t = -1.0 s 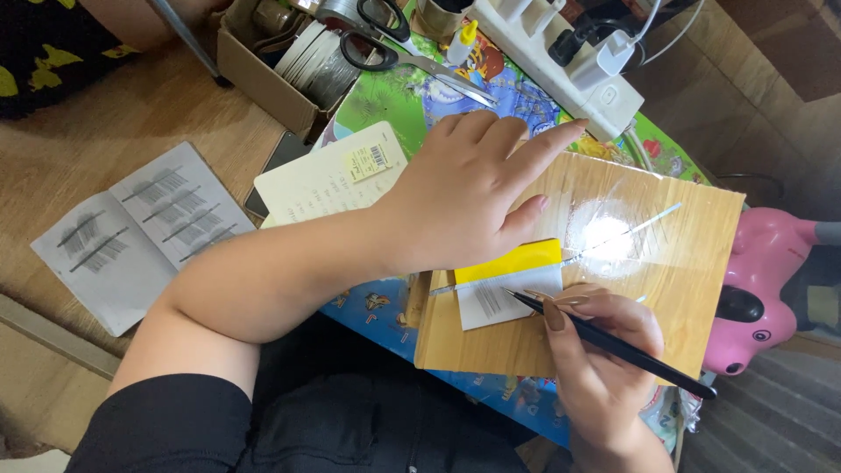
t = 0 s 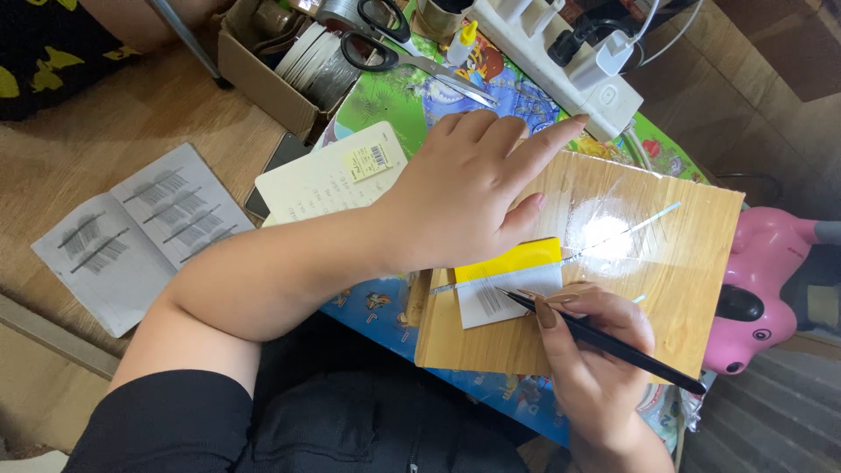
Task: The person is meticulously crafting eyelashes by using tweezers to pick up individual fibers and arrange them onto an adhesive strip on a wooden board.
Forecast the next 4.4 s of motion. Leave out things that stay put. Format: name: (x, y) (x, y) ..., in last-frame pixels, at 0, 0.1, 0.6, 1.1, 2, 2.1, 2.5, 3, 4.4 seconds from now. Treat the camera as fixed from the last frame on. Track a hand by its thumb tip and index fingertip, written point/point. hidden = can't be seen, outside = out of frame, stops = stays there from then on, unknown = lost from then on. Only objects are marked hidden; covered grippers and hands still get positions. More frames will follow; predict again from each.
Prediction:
black tweezers: (602, 339) (602, 339) (597, 338) (596, 339) (712, 327) (717, 320) (705, 308) (714, 318) (605, 329)
left hand: (541, 198)/(577, 124) (542, 200)/(580, 120) (513, 258)/(582, 147) (506, 283)/(576, 165) (511, 267)/(572, 159) (511, 264)/(571, 158) (512, 262)/(571, 159) (519, 257)/(573, 156) (519, 212)/(578, 147)
right hand: (543, 314)/(571, 308) (544, 314)/(572, 308) (544, 315)/(569, 305) (540, 313)/(566, 307) (655, 270)/(696, 272) (662, 264)/(704, 266) (655, 259)/(698, 262) (664, 266)/(702, 277) (548, 304)/(576, 301)

